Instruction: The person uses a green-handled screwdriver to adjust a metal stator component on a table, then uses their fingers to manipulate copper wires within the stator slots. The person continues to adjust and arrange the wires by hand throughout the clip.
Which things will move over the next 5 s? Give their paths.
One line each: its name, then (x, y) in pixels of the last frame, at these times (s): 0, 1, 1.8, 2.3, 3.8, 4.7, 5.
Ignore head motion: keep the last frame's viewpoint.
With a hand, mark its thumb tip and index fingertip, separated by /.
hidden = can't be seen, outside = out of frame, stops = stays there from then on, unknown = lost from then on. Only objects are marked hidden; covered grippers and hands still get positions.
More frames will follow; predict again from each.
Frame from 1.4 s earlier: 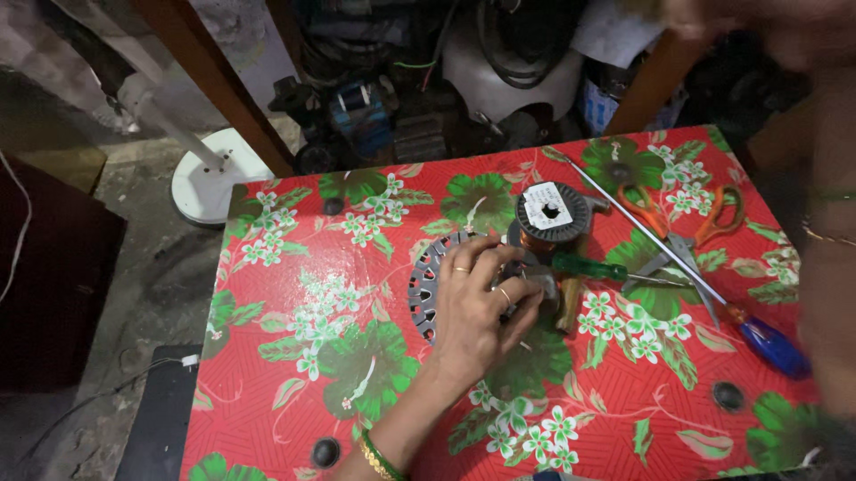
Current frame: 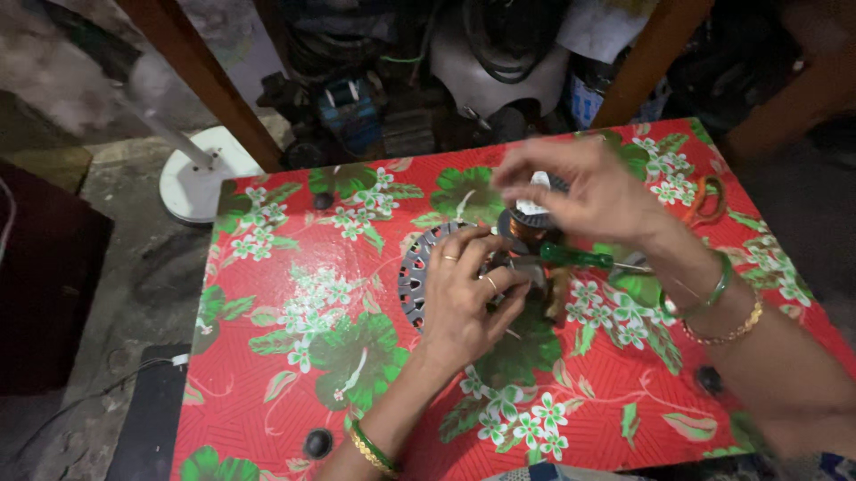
round slotted metal stator: (452, 278) (453, 277) (451, 275) (451, 275) (463, 281) stops
thin copper wire strand: hidden hidden (518, 261) (516, 295) (504, 257) (502, 259) (499, 248)
left hand: (522, 294)/(524, 275) (517, 277)/(513, 265) (518, 298)/(516, 283) (508, 307)/(511, 297) (484, 250)/(478, 255) (478, 252)/(473, 245) (477, 255)/(473, 242)
right hand: (518, 191)/(508, 174) (708, 225)/(739, 169) (578, 249)/(531, 250) (532, 308)/(517, 289) (526, 265)/(518, 258) (522, 263)/(515, 236) (518, 251)/(519, 253)

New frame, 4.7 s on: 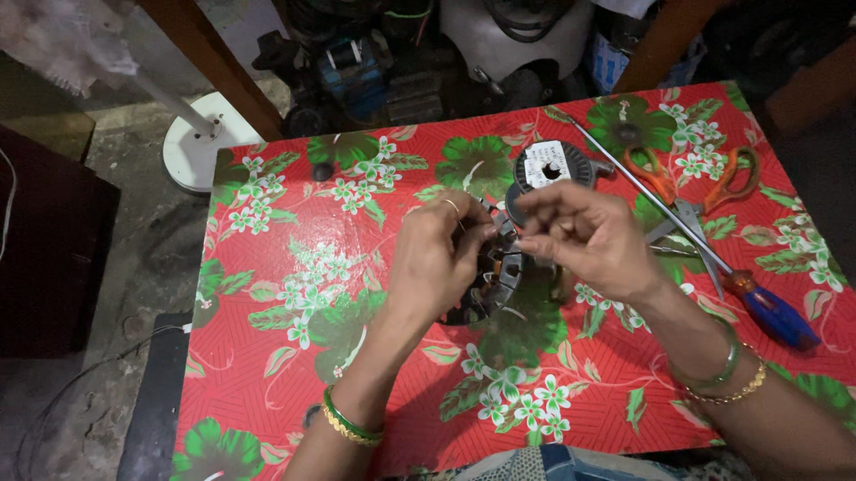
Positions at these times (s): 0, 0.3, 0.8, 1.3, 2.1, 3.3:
round slotted metal stator: (475, 263) (474, 261) (477, 260) (459, 256) stops
thin copper wire strand: (510, 235) (508, 223) (516, 248) (527, 253) (548, 263) (522, 245)
left hand: (485, 228)/(480, 221) (483, 232)/(480, 217) (483, 230)/(484, 202) (509, 235)/(504, 214) (531, 269)/(536, 259) (513, 237)/(512, 232)
right hand: (531, 240)/(525, 211) (528, 227)/(528, 229) (542, 248)/(543, 255) (568, 279)/(568, 283) (549, 275)/(531, 256) (534, 257)/(527, 246)

